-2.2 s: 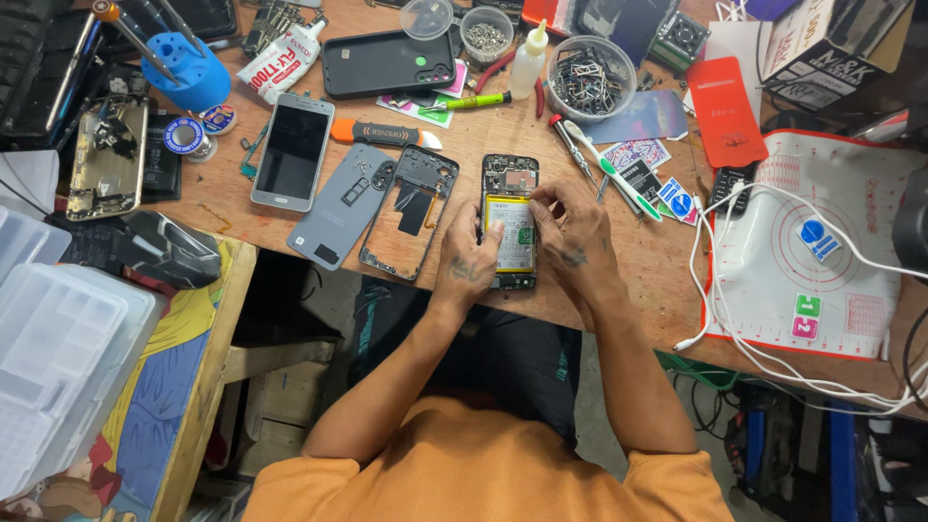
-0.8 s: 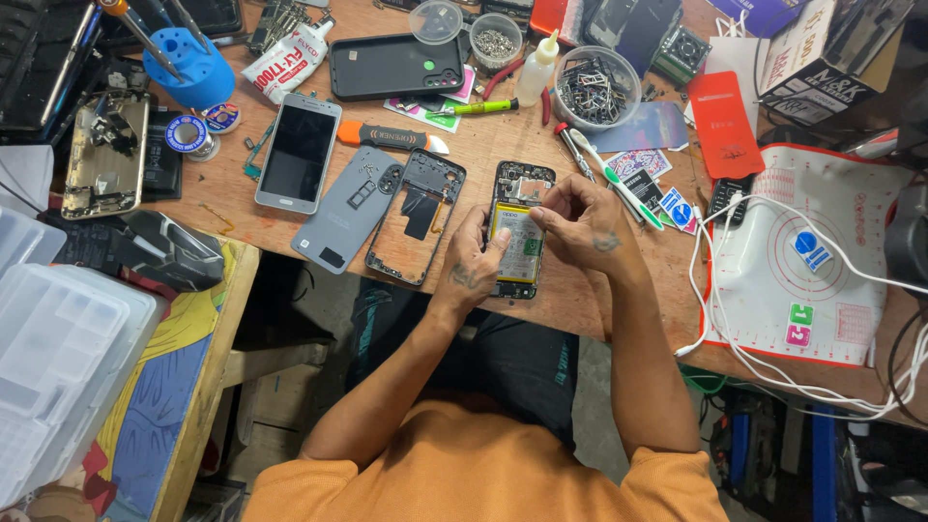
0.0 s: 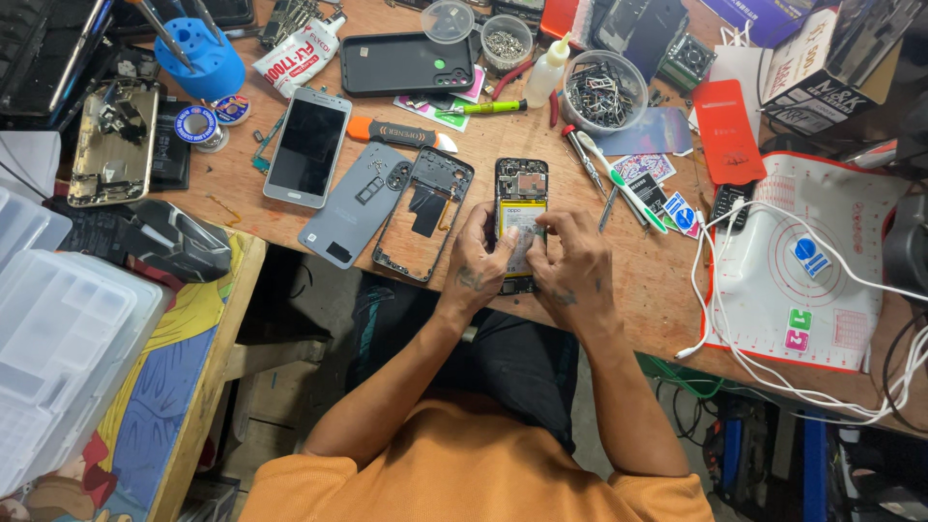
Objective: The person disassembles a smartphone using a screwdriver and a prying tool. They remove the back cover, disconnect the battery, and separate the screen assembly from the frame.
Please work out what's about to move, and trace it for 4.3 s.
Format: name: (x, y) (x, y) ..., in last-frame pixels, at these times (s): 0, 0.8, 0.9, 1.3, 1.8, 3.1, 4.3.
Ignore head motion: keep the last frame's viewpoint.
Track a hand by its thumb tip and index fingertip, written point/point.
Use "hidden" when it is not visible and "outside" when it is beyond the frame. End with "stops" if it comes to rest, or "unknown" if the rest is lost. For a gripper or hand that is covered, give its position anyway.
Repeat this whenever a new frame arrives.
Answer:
left hand: (516, 227)/(513, 210) (528, 227)/(521, 205) (526, 226)/(520, 204) (526, 225)/(522, 202) (522, 220)/(518, 203) (521, 220)/(526, 212) (504, 205)/(522, 189)

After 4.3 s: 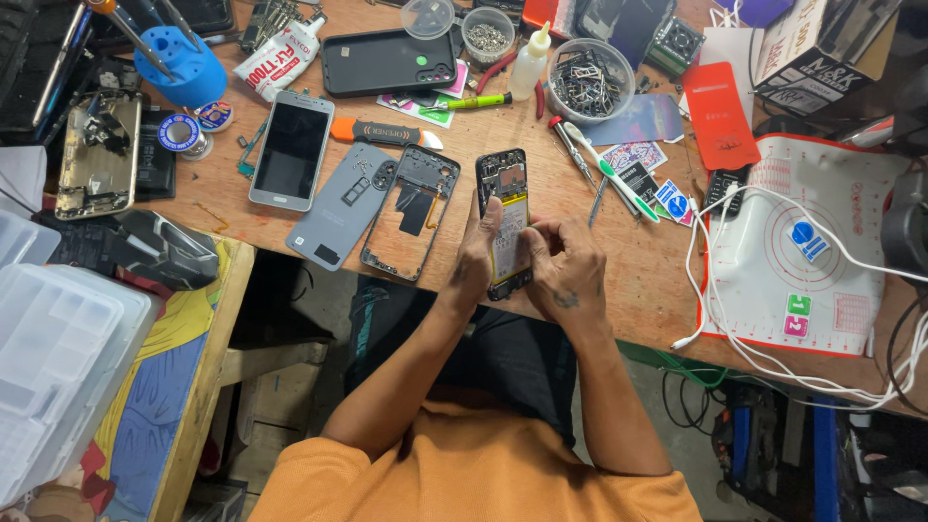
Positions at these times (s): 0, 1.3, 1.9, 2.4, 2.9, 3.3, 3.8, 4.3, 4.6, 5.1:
left hand: (489, 199)/(508, 182) (538, 233)/(526, 204) (542, 239)/(528, 216) (542, 244)/(531, 226) (540, 251)/(530, 227) (503, 209)/(520, 219) (516, 209)/(525, 210) (519, 226)/(523, 229) (519, 228)/(525, 228) (459, 190)/(488, 193)
right hand: (526, 231)/(532, 227) (537, 235)/(536, 249) (540, 240)/(537, 249) (544, 245)/(542, 254) (544, 251)/(543, 260) (527, 243)/(534, 241) (525, 238)/(532, 242) (524, 248)/(530, 264) (527, 252)/(526, 263) (533, 242)/(542, 238)

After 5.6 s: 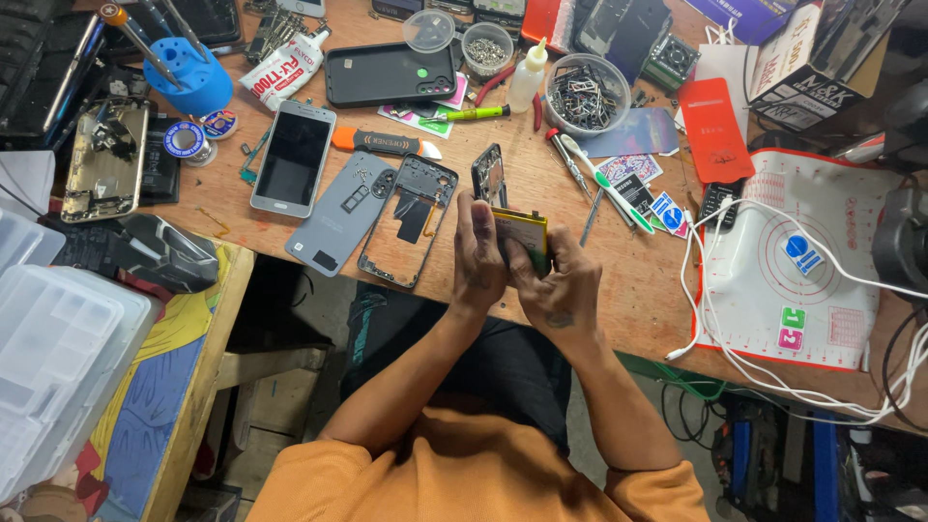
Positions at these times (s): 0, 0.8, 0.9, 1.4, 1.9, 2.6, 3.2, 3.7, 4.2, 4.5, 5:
opened black smartphone: (492, 207) (465, 214) (469, 222) (480, 236) (483, 236) (480, 243) (425, 235) (333, 225) (316, 221) (332, 219) (386, 230)
yellow-edged phone battery: (522, 241) (533, 199) (529, 200) (526, 206) (526, 206) (526, 206) (520, 205) (464, 188) (420, 212) (425, 199) (501, 168)
left hand: (479, 205)/(497, 207) (419, 200)/(488, 193) (423, 207)/(492, 202) (440, 216)/(503, 216) (439, 218)/(505, 216) (436, 227)/(499, 219) (371, 227)/(449, 211) (269, 226)/(345, 190) (251, 217)/(322, 177) (269, 213)/(335, 179) (330, 217)/(403, 195)
right hand: (513, 244)/(530, 242) (532, 197)/(546, 176) (528, 201)/(552, 175) (672, 356)/(619, 319) (683, 412)/(653, 378) (556, 213)/(577, 197) (507, 226)/(543, 168) (478, 170)/(485, 169) (432, 201)/(447, 178) (439, 189)/(456, 166) (516, 142)/(522, 126)

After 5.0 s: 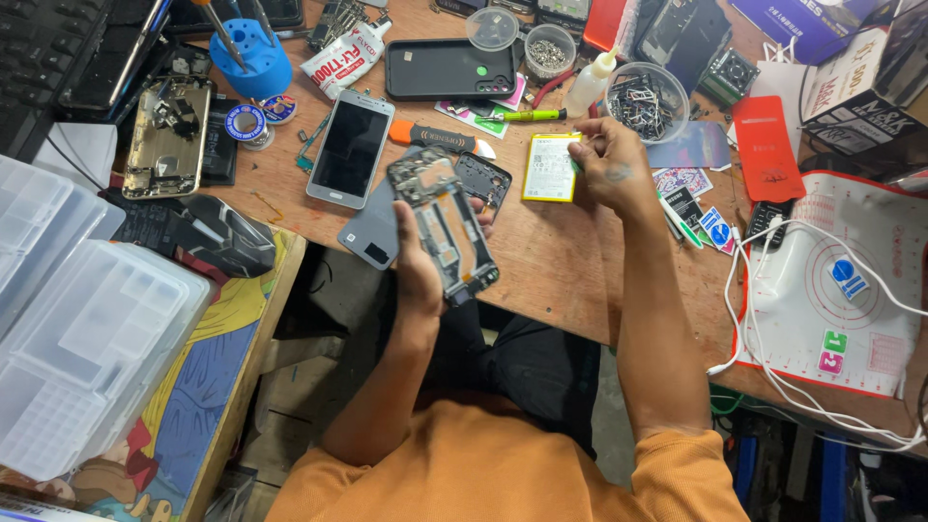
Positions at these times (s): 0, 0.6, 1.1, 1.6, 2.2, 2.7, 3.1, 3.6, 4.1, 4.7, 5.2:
opened black smartphone: (442, 225) (529, 231) (561, 237) (555, 239) (555, 238) (557, 238) (563, 234) (560, 234) (563, 238) stops
left hand: (392, 208)/(459, 190) (485, 194)/(552, 201) (524, 207)/(544, 200) (518, 215)/(530, 209) (519, 213)/(528, 203) (522, 212)/(541, 217) (527, 203)/(572, 214) (526, 199)/(576, 209) (534, 202)/(581, 217) stops
right hand: (569, 143)/(576, 127) (577, 161)/(596, 145) (548, 236)/(559, 235) (548, 232)/(552, 236) (561, 239)/(564, 248) (566, 243)/(570, 253) (574, 265)/(577, 261) (534, 281)/(545, 281) (543, 278)/(553, 285) (552, 279)/(560, 288) (556, 283)/(565, 291)

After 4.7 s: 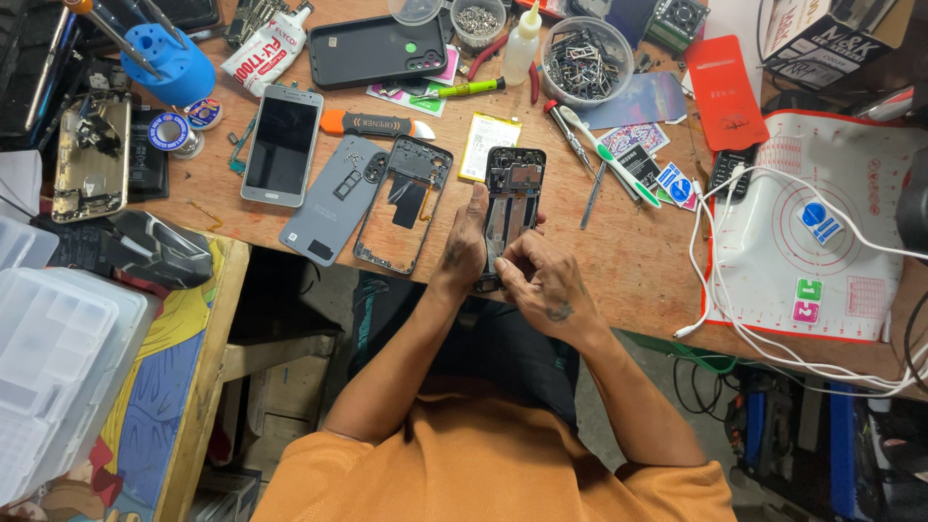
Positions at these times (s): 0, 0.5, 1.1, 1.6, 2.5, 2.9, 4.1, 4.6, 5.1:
left hand: (477, 187)/(528, 197) (475, 185)/(528, 197) (468, 186)/(521, 196) (462, 183)/(521, 185) (512, 213)/(530, 206) (514, 215)/(519, 223) (514, 221)/(522, 216) (473, 194)/(506, 198) (467, 189)/(510, 190)
right hand: (499, 261)/(509, 270) (503, 265)/(513, 272) (505, 270)/(516, 273) (524, 262)/(534, 265) (535, 250)/(556, 260) (559, 219)/(555, 261) (512, 203)/(505, 178) (509, 214)/(507, 204) (522, 240)/(524, 229)

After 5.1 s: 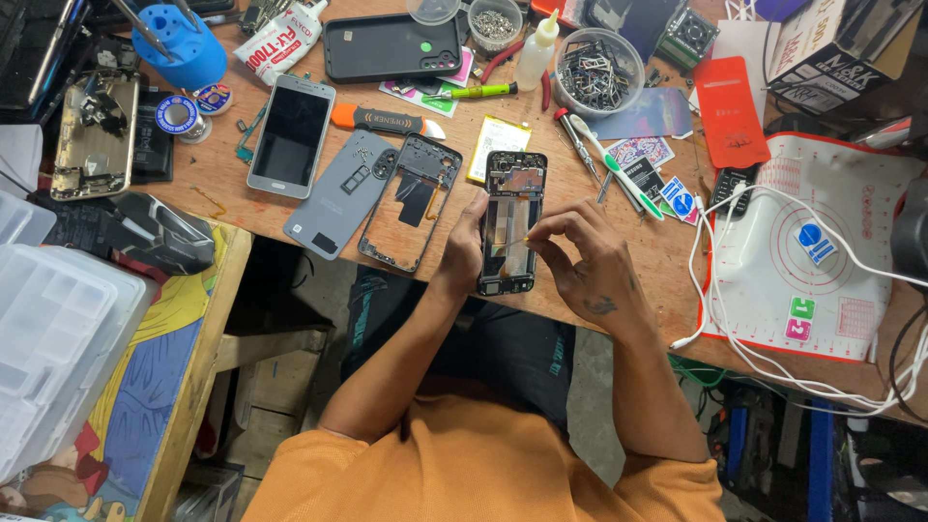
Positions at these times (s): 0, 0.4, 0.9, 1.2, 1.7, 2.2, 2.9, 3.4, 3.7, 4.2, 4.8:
opened black smartphone: (512, 223) (496, 190) (495, 181) (497, 181) (497, 182) (515, 179) (509, 203) (398, 191) (404, 200) (409, 204) (432, 209)
orange and black prying tool: (389, 122) (389, 122) (389, 122) (389, 122) (389, 122) (389, 122) (389, 122) (389, 122) (389, 122) (391, 123) (436, 91)
left hand: (478, 190)/(521, 194) (457, 168)/(515, 168) (469, 169)/(495, 137) (475, 171)/(495, 136) (478, 172)/(491, 137) (501, 183)/(497, 135) (461, 176)/(503, 173) (342, 179)/(386, 158) (346, 189)/(380, 167) (355, 191)/(376, 174) (386, 192)/(411, 172)
right hand: (533, 243)/(537, 232) (489, 279)/(521, 230) (488, 263)/(501, 222) (494, 261)/(503, 223) (497, 259)/(504, 224) (520, 252)/(523, 215) (549, 249)/(529, 228) (536, 189)/(535, 178) (442, 137)/(438, 127) (429, 125)/(424, 115) (463, 116)/(475, 111)

